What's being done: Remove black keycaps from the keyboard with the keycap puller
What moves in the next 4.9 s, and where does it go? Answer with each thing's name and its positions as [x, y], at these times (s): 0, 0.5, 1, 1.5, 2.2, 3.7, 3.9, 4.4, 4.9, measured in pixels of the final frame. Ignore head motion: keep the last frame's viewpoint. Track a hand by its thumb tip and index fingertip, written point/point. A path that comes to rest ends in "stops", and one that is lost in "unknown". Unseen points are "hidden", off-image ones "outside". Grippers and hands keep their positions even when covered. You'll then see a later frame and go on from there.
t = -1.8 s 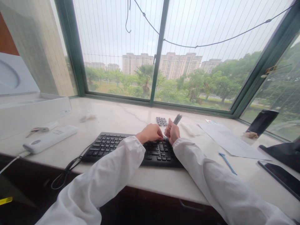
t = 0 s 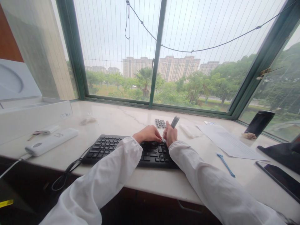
gray keycap puller: [173, 123] [175, 124] [174, 123] [173, 123] [174, 123] [171, 124] [170, 125] [182, 119] [169, 122]
left hand: [162, 142]/[161, 140] [162, 142]/[161, 139] [162, 142]/[161, 139] [162, 142]/[161, 140] [162, 142]/[162, 139] [161, 142]/[161, 141] [162, 142]/[161, 141] [161, 134]/[161, 133] [160, 130]/[162, 128]

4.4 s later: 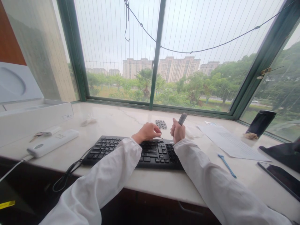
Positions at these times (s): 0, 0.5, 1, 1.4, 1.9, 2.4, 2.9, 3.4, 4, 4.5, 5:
gray keycap puller: [182, 120] [169, 123] [167, 124] [167, 124] [167, 124] [168, 126] [174, 127] stops
left hand: [161, 135]/[161, 134] [160, 131]/[162, 129] [159, 130]/[161, 128] [159, 130]/[161, 127] [161, 130]/[162, 128] [158, 129]/[158, 128] [154, 127]/[154, 126] [153, 125]/[153, 125] [151, 120]/[151, 119] stops
right hand: [173, 118]/[177, 127] [162, 125]/[163, 130] [160, 128]/[161, 130] [160, 128]/[161, 131] [161, 128]/[162, 131] [169, 128]/[169, 131] [176, 130]/[178, 132] [176, 131]/[177, 133] stops

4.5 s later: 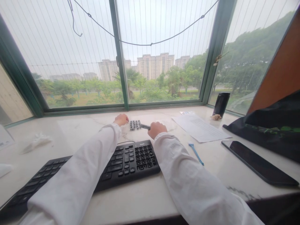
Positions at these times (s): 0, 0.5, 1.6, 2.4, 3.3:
left hand: [128, 123]/[128, 121] [129, 123]/[128, 121] [129, 123]/[127, 121] [126, 124]/[125, 121] [130, 147]/[130, 146]

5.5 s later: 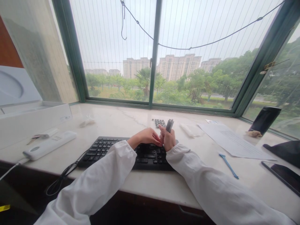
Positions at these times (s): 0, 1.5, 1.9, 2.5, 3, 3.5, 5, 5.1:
gray keycap puller: [169, 126] [172, 120] [168, 125] [166, 127] [167, 127] [172, 126] stops
left hand: [161, 146]/[160, 144] [162, 136]/[159, 136] [160, 132]/[157, 129] [161, 133]/[158, 131] [161, 134]/[160, 131] [157, 131]/[156, 130] [153, 121]/[152, 120] [153, 121]/[152, 120]
right hand: [159, 124]/[165, 135] [165, 122]/[168, 130] [161, 130]/[162, 132] [160, 132]/[161, 134] [161, 131]/[162, 133] [173, 129]/[173, 131] [175, 132]/[176, 132] [175, 133]/[176, 132]

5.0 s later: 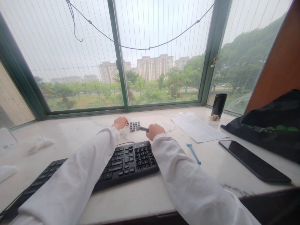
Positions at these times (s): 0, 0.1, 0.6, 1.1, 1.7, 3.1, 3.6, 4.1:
gray keycap puller: [144, 129] [144, 129] [143, 130] [144, 129] [143, 130] [149, 118] [145, 126] [144, 129]
left hand: [128, 126]/[128, 124] [129, 126]/[128, 124] [129, 126]/[128, 124] [128, 126]/[128, 124] [128, 126]/[128, 124] [131, 129]/[130, 130] [129, 158]/[132, 153] [130, 157]/[133, 153]
right hand: [149, 133]/[150, 132] [148, 133]/[150, 133] [148, 133]/[149, 132] [148, 134]/[149, 133] [148, 133]/[149, 133] [142, 120]/[144, 128] [137, 124]/[142, 136] [135, 126]/[140, 139]

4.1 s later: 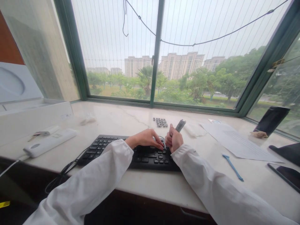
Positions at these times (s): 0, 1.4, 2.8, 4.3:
gray keycap puller: [180, 127] [170, 131] [164, 129] [165, 129]
black keycap: [164, 151] hidden hidden [157, 130]
left hand: [163, 149]/[163, 146] [163, 147]/[160, 148] [161, 133]/[159, 134] [158, 133]/[157, 130]
right hand: [170, 122]/[174, 135] [161, 128]/[165, 140] [160, 128]/[162, 133] [164, 130]/[164, 133]

